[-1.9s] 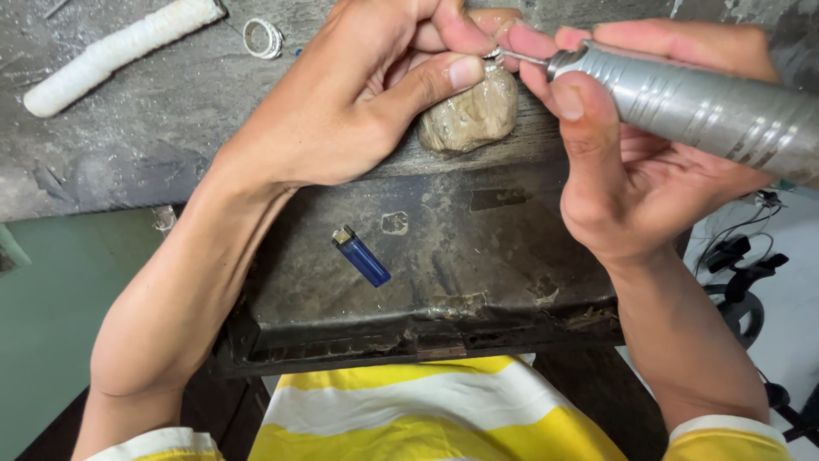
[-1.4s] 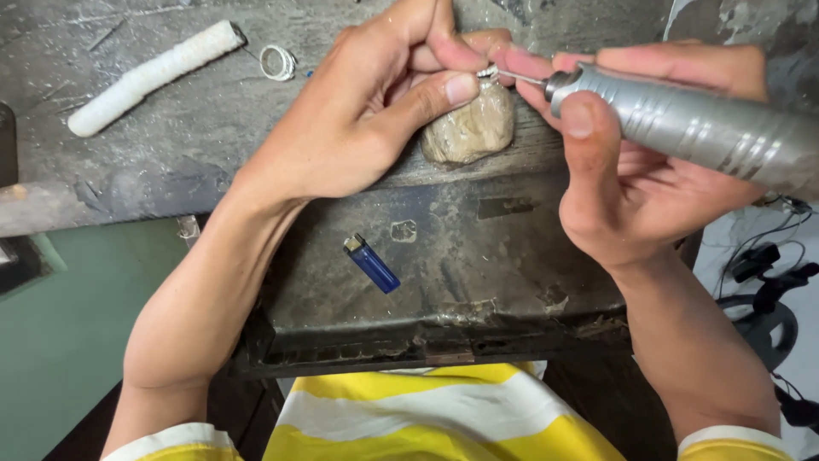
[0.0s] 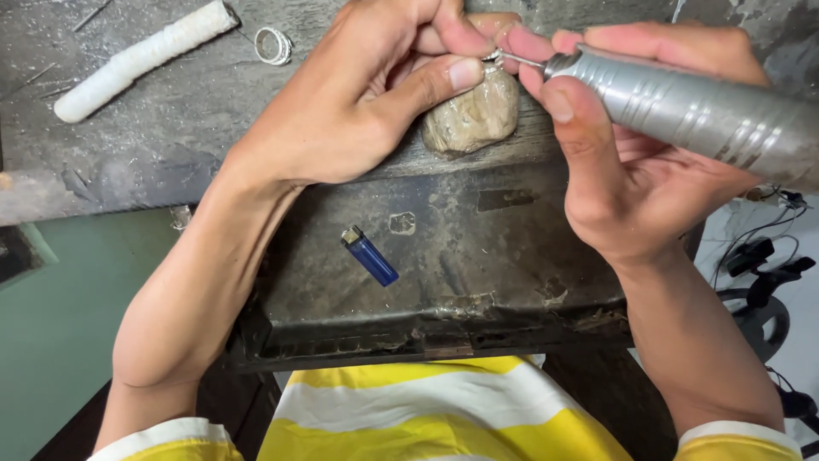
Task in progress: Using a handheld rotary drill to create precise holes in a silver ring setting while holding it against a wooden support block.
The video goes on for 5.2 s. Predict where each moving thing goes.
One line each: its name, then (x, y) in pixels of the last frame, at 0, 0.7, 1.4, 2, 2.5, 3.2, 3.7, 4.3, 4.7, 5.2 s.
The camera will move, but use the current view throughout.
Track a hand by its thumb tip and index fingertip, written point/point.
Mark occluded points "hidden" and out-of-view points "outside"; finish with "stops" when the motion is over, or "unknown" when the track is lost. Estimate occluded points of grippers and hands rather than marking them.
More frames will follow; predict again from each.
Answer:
silver rotary drill handpiece: (691, 109) (724, 127) (774, 115) (770, 107) (782, 87) (772, 78) (766, 83) (757, 80) (765, 75) (767, 62)
silver ring: (491, 59) (494, 51) (495, 36) (496, 45) (500, 48) (487, 54) (488, 57) (494, 55) (495, 55) (482, 56)
left hand: (480, 63)/(475, 68) (487, 47)/(472, 47) (489, 50)/(482, 17) (490, 48)/(486, 37) (491, 50)/(494, 41) (503, 72)/(498, 27) (504, 85)/(481, 10) (493, 61)/(483, 53) (484, 59)/(494, 50) (495, 66)/(488, 50)
right hand: (559, 66)/(619, 39) (607, 87)/(672, 46) (676, 76)/(740, 35) (665, 84)/(730, 34) (700, 72)/(753, 22) (699, 62)/(739, 11) (687, 71)/(727, 17) (673, 71)/(721, 20) (678, 63)/(754, 5) (691, 60)/(750, 7)

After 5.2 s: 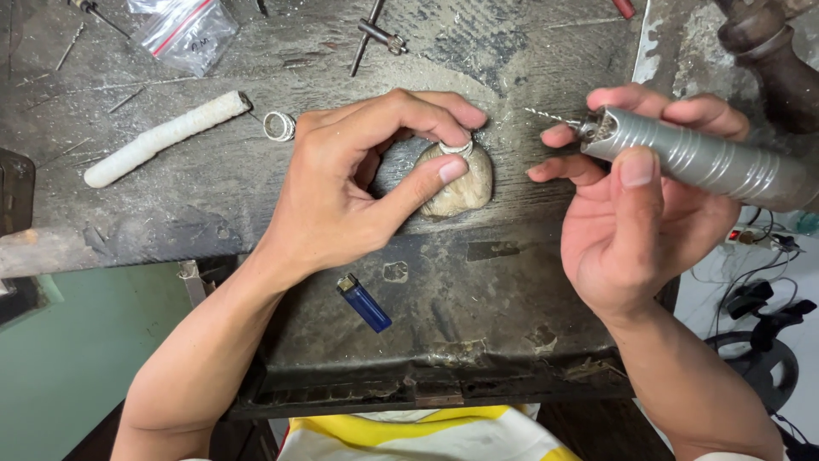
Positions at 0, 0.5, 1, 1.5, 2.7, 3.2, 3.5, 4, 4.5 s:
silver rotary drill handpiece: (694, 158) (686, 155) (692, 159) (687, 164) (624, 235) (672, 199) (677, 169) (671, 160) (658, 188)
silver ring: (456, 146) (459, 144) (441, 153) (370, 136) (370, 136) (370, 136) (370, 136) (444, 137) (460, 144)
white wax stick: (165, 136) (165, 136) (165, 136) (165, 136) (415, 204) (273, 146) (152, 115) stops
left hand: (464, 158)/(458, 145) (452, 153)/(462, 142) (448, 178)/(433, 167) (430, 308)/(364, 330) (409, 219)/(418, 170) (275, 153)/(266, 112) (331, 174)/(339, 132) (453, 161)/(438, 146) (452, 160)/(460, 152)
right hand: (632, 152)/(676, 112) (621, 151)/(664, 112) (619, 153)/(654, 116) (614, 156)/(646, 123) (539, 239)/(591, 189) (583, 198)/(638, 160) (639, 170)/(649, 138) (627, 162)/(632, 130) (585, 178)/(604, 143)

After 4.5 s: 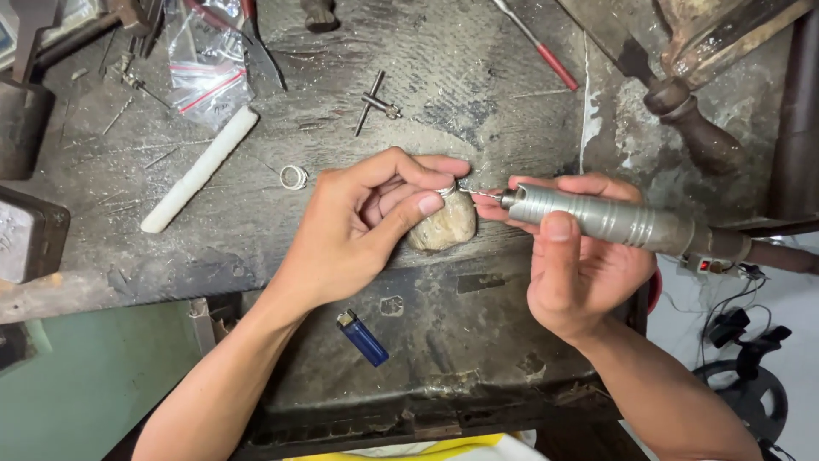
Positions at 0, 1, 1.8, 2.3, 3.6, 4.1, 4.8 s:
left hand: (440, 201)/(445, 195) (440, 199)/(443, 196) (436, 200)/(442, 194) (432, 202)/(445, 191) (449, 212)/(453, 188) (446, 203)/(447, 197) (429, 181)/(442, 164)
right hand: (545, 213)/(558, 185) (538, 211)/(558, 187) (542, 211)/(567, 185) (541, 208)/(566, 184) (550, 209)/(568, 182) (555, 210)/(572, 183) (561, 204)/(581, 178)

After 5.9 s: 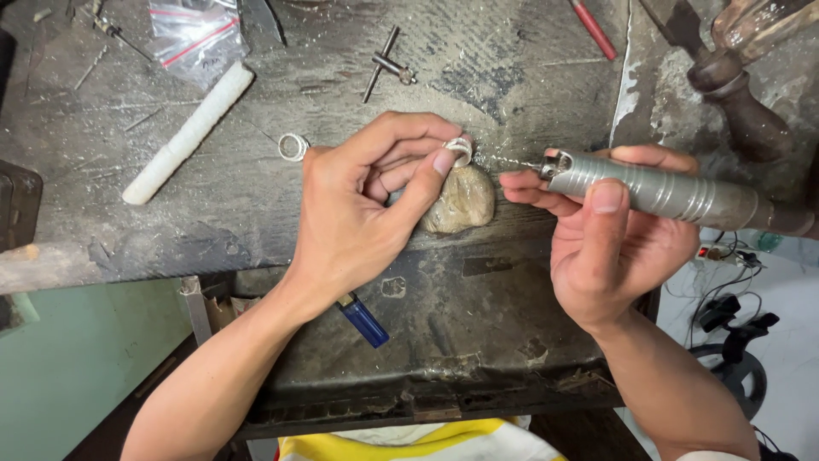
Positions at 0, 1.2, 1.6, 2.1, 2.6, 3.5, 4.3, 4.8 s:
silver rotary drill handpiece: (653, 191) (636, 214) (634, 219) (633, 214) (638, 223) (632, 222) (635, 215) (635, 212)
silver ring: (458, 151) (469, 166) (469, 168) (468, 160) (466, 162) (464, 161) (472, 160) (471, 166)
left hand: (449, 157)/(454, 137) (460, 175)/(451, 170) (461, 178)/(442, 176) (458, 144)/(475, 143) (459, 130)/(488, 150) (461, 130)/(487, 150) (470, 168)/(488, 126) (463, 171)/(452, 176)
right hand: (604, 181)/(623, 153) (583, 203)/(616, 178) (579, 208)/(615, 181) (573, 198)/(605, 169) (587, 207)/(615, 184) (581, 204)/(613, 181) (570, 202)/(609, 164) (569, 196)/(602, 165)

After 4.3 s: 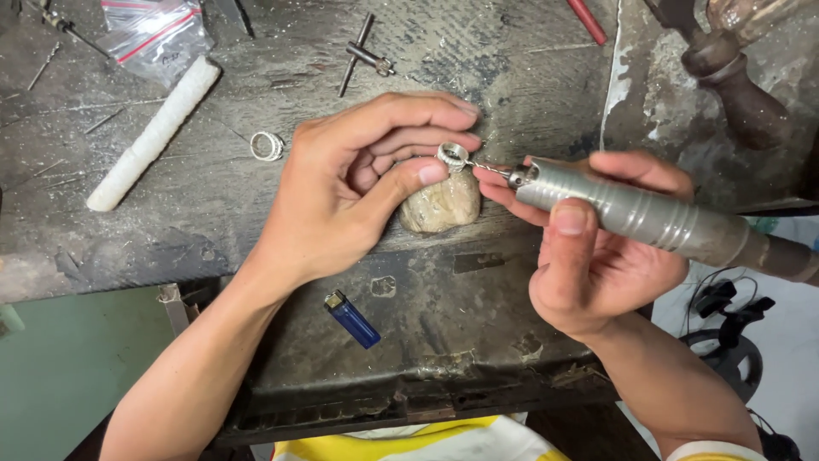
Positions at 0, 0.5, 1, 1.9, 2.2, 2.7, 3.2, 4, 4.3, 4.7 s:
left hand: (450, 165)/(467, 119) (443, 168)/(431, 174) (441, 167)/(430, 169) (443, 164)/(415, 172) (440, 167)/(413, 172) (440, 165)/(406, 169) (443, 169)/(412, 172) stops
right hand: (558, 199)/(598, 157) (557, 193)/(591, 158) (557, 189)/(593, 158) (546, 193)/(588, 161) (543, 197)/(585, 165) (544, 192)/(580, 164) (537, 191)/(574, 158) (536, 189)/(570, 156) stops

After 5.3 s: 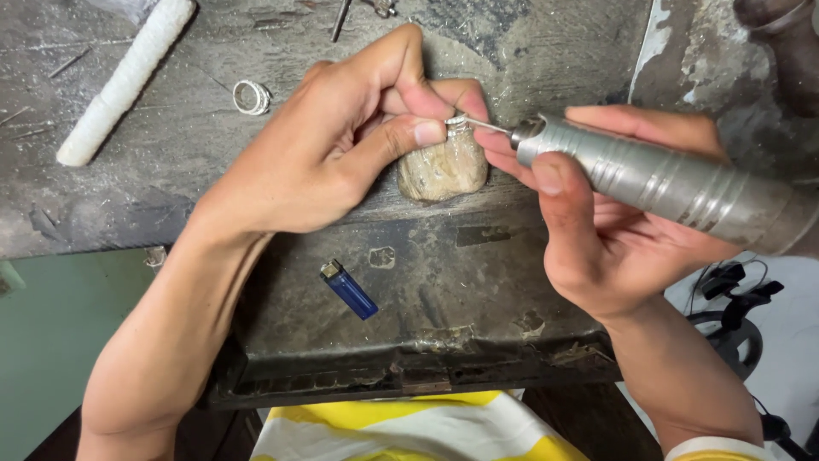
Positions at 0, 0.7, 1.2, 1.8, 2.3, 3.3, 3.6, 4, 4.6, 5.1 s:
silver rotary drill handpiece: (662, 179) (662, 167) (674, 167) (660, 165) (658, 161) (666, 167) (656, 166) (650, 164) (651, 175) (705, 168)
right hand: (544, 153)/(595, 118) (537, 133)/(589, 118) (565, 141)/(600, 113) (531, 134)/(571, 118) (533, 133)/(575, 115) (556, 146)/(587, 109) (539, 138)/(578, 107) (535, 137)/(572, 109) (526, 143)/(574, 118) (599, 144)/(635, 93)

